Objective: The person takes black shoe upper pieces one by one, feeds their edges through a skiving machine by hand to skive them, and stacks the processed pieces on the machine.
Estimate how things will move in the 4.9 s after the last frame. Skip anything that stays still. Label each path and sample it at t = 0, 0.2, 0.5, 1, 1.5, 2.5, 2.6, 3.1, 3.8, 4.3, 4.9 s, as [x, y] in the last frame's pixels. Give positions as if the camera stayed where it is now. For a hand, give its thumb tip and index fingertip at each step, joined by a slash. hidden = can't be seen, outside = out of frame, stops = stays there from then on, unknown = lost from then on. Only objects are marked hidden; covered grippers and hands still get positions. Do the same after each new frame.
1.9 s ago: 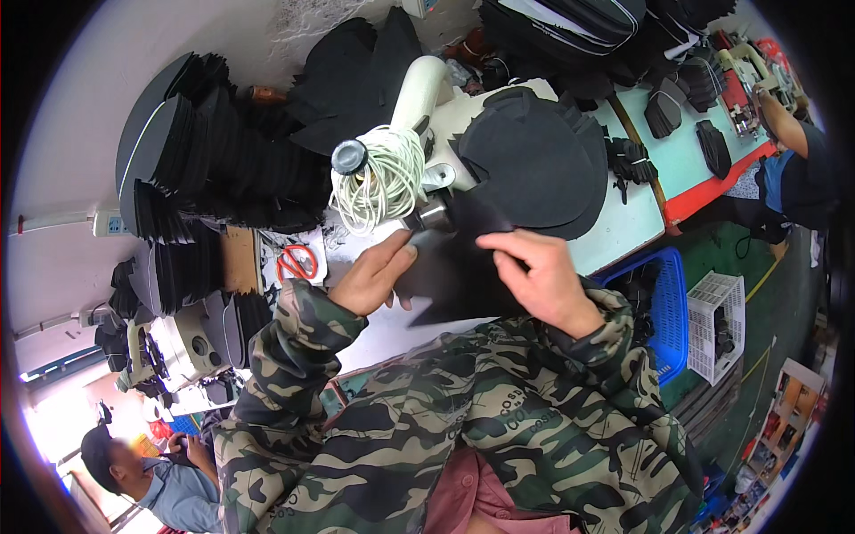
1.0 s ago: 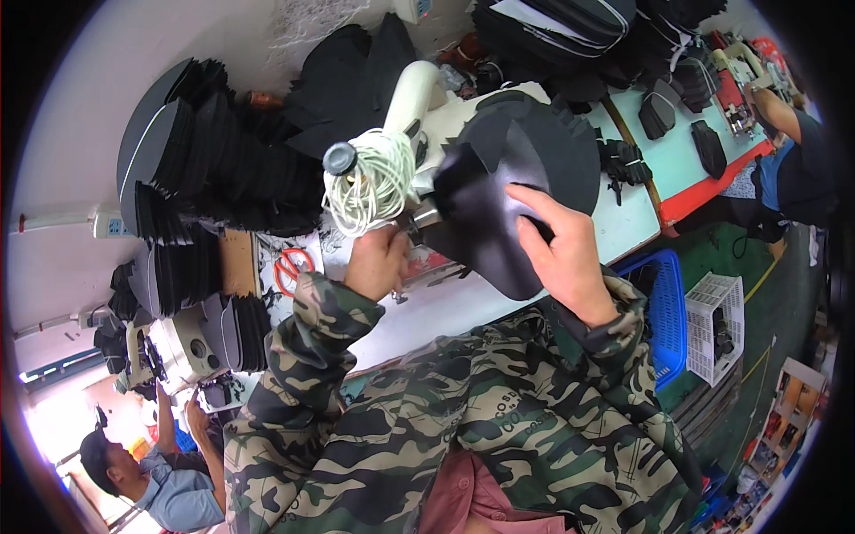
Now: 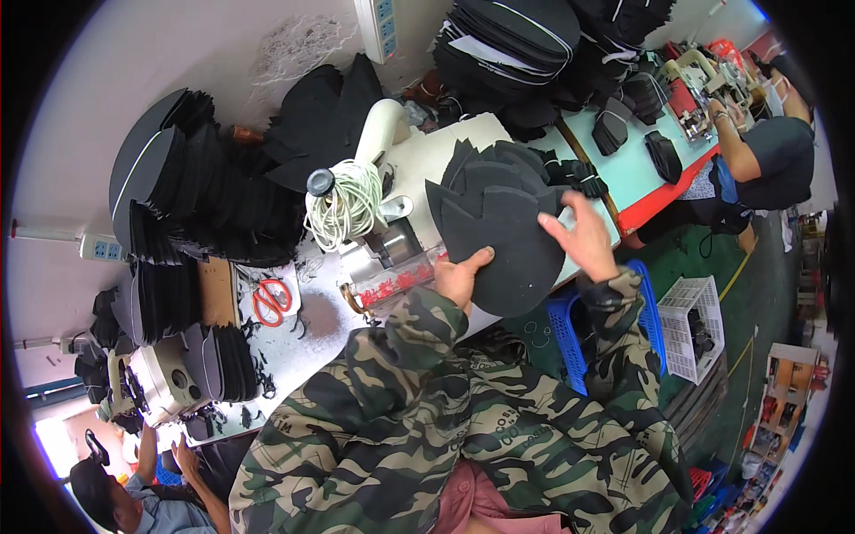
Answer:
stack of black shoe uppers: [502, 234] [507, 236] [487, 296] [412, 372] [396, 370] [324, 373] [327, 373] [316, 372] [397, 430] [460, 463] [435, 507]
left hand: [489, 251]/[486, 242] [492, 250]/[488, 242] [455, 272]/[460, 254] [413, 376]/[377, 327] [274, 402]/[266, 385] [334, 363]/[307, 337] [335, 362]/[313, 339] [304, 324]/[308, 304] [391, 349]/[385, 338] [436, 442]/[431, 429] [467, 526]/[459, 512]
right hand: [546, 212]/[569, 192] [513, 180]/[538, 157] [518, 237]/[525, 224] [458, 322]/[438, 297] [447, 331]/[426, 299] [327, 347]/[342, 326] [334, 348]/[348, 327] [350, 351]/[359, 338] [439, 383]/[413, 364] [470, 419]/[448, 411] [428, 490]/[417, 484]

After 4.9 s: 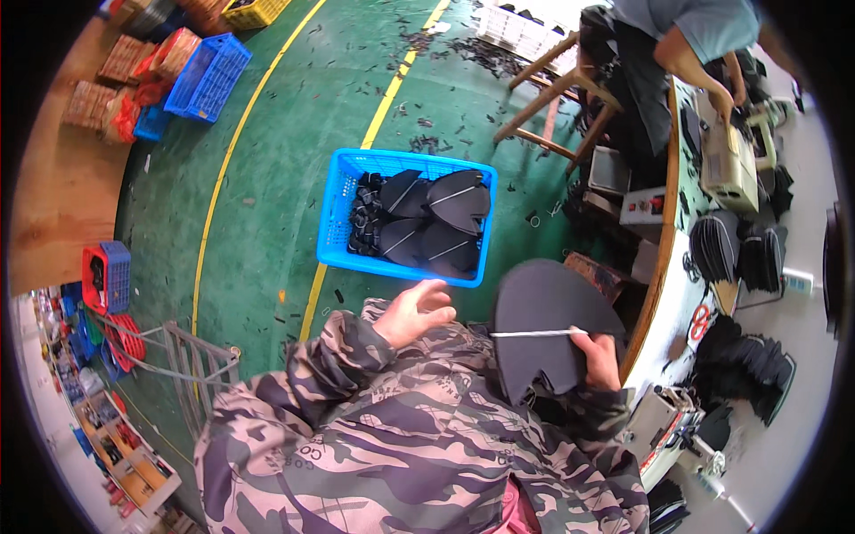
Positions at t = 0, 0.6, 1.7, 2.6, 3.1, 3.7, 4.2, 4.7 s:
stack of black shoe uppers: [548, 327] [361, 209] hidden hidden hidden hidden hidden hidden
stack of black shoe uppers: [715, 247] [715, 247] [703, 231] [751, 314] [702, 285] [692, 338] [688, 340] [688, 359]
white elastic band: [534, 332] [356, 203] hidden hidden hidden hidden hidden hidden
white elastic band: hidden hidden [725, 241] [773, 327] [726, 296] [719, 349] [726, 352] hidden
left hand: [456, 311]/[462, 298] [339, 216]/[331, 209] [679, 202]/[655, 194] [698, 318]/[726, 314] [691, 265]/[692, 240] [673, 325]/[684, 301] [667, 308]/[672, 306] [716, 293]/[712, 289]
right hand: [566, 333]/[564, 313] [446, 284]/[455, 259] [560, 430]/[556, 423] [689, 364]/[679, 343] [685, 307]/[661, 299] [667, 361]/[658, 342] [665, 354]/[656, 341] [672, 388]/[670, 373]

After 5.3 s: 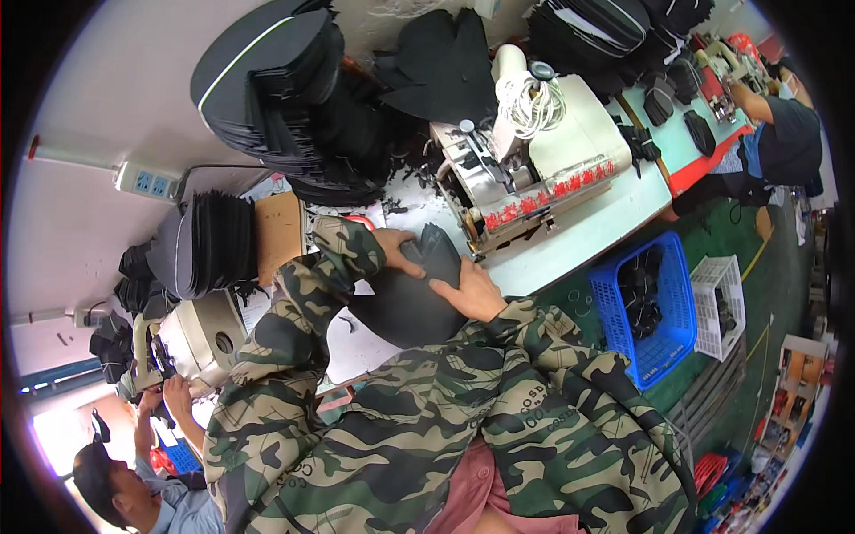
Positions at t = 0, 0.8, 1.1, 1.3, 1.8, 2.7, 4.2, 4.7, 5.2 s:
stack of black shoe uppers: [412, 296] [420, 269] [459, 265] [452, 269] stops
black shoe upper piece: hidden hidden hidden hidden hidden [497, 253] [609, 105] [608, 126] [608, 126]
left hand: [421, 275]/[409, 241] [352, 290]/[335, 290] [370, 266]/[378, 218] [376, 259]/[393, 227] [397, 244]/[404, 234] [469, 220]/[469, 232] [405, 251]/[409, 226] [414, 239]/[411, 232] [478, 235]/[468, 239]
right hand: [434, 283]/[465, 255] [437, 304]/[458, 299] [535, 243]/[540, 258] [521, 236]/[526, 250] [523, 238]/[528, 246] [510, 256]/[492, 233] [604, 161]/[593, 147] [553, 269]/[541, 260] [531, 251]/[515, 232]

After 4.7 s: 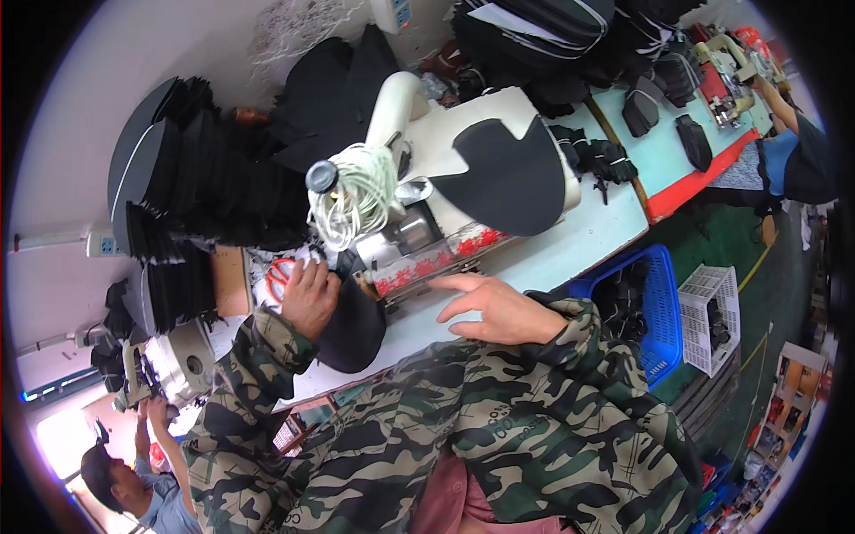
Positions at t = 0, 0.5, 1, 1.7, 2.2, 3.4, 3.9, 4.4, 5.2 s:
black shoe upper piece: hidden [390, 324] [372, 290] [437, 242] [515, 173] [515, 173] [515, 173] [515, 173] hidden
black shoe upper piece: hidden hidden hidden hidden hidden [392, 287] [464, 249] [584, 139] [514, 168]
left hand: [333, 287]/[329, 281] [375, 297]/[370, 298] [366, 250]/[370, 264] [388, 247]/[386, 269] [325, 291]/[330, 274] [373, 255]/[378, 262] [393, 267]/[401, 275] [330, 282]/[331, 262] [330, 293]/[332, 280]
right hand: [459, 332]/[446, 322] [428, 317]/[413, 296] [403, 300]/[392, 269] [472, 245]/[462, 218] [495, 248]/[485, 233] [419, 295]/[410, 270] [495, 248]/[487, 224] [583, 197]/[566, 161] [450, 292]/[443, 272]

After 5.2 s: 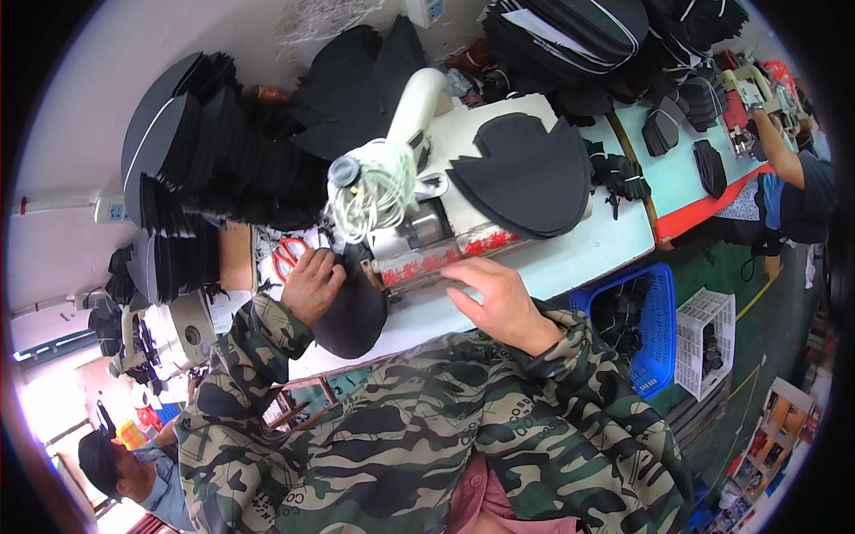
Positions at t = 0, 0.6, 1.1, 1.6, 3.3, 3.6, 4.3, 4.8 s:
black shoe upper piece: hidden [393, 319] [352, 305] [471, 263] [530, 180] [530, 180] [530, 180] hidden
black shoe upper piece: hidden hidden hidden hidden [358, 310] [412, 283] [474, 236] [523, 192]
left hand: [334, 281]/[337, 267] [377, 304]/[375, 295] [368, 242]/[362, 259] [407, 268]/[419, 263] [372, 248]/[374, 265] [410, 245]/[414, 254] [398, 239]/[397, 254] [335, 290]/[339, 277]
right hand: [453, 292]/[447, 272] [439, 334]/[424, 314] [378, 314]/[374, 275] [511, 270]/[500, 252] [382, 317]/[373, 286] [440, 286]/[427, 265] [516, 234]/[505, 209] [451, 296]/[442, 279]

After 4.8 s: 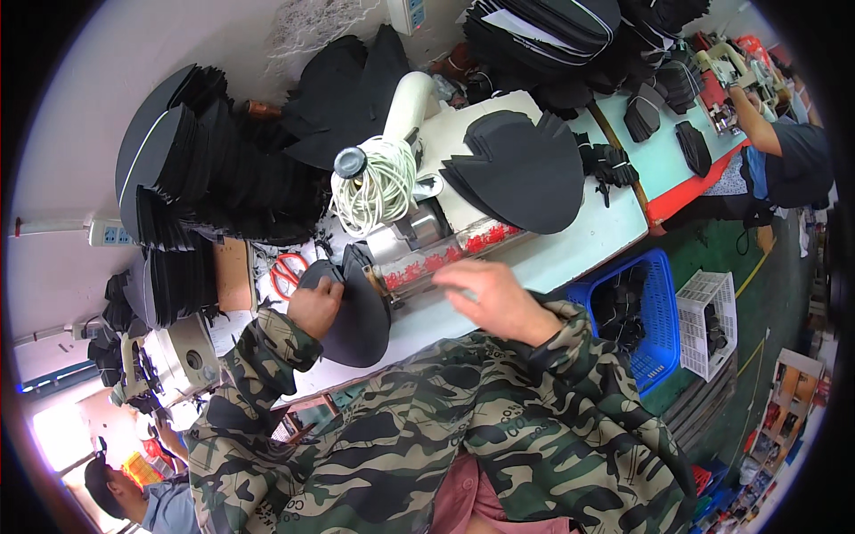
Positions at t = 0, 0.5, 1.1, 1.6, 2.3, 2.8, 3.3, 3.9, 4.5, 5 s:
black shoe upper piece: hidden [386, 321] [450, 275] [463, 223] [528, 176] [528, 176] [528, 176] [528, 176] hidden hidden
black shoe upper piece: hidden hidden hidden hidden hidden [384, 319] [425, 277] [441, 252] [528, 174] [528, 174]
left hand: [335, 301]/[338, 287] [380, 279]/[381, 290] [411, 263]/[419, 262] [397, 239]/[401, 254] [329, 312]/[329, 301] [374, 267]/[376, 282] [404, 250]/[408, 257] [387, 238]/[388, 254] [332, 300]/[335, 281] [382, 299]/[384, 305]
right hand: [454, 292]/[443, 276] [413, 321]/[398, 296] [481, 268]/[468, 256] [490, 230]/[482, 202] [454, 306]/[440, 288] [410, 320]/[394, 293] [448, 288]/[433, 268] [465, 247]/[458, 222] [508, 232]/[500, 212] [447, 302]/[433, 285]

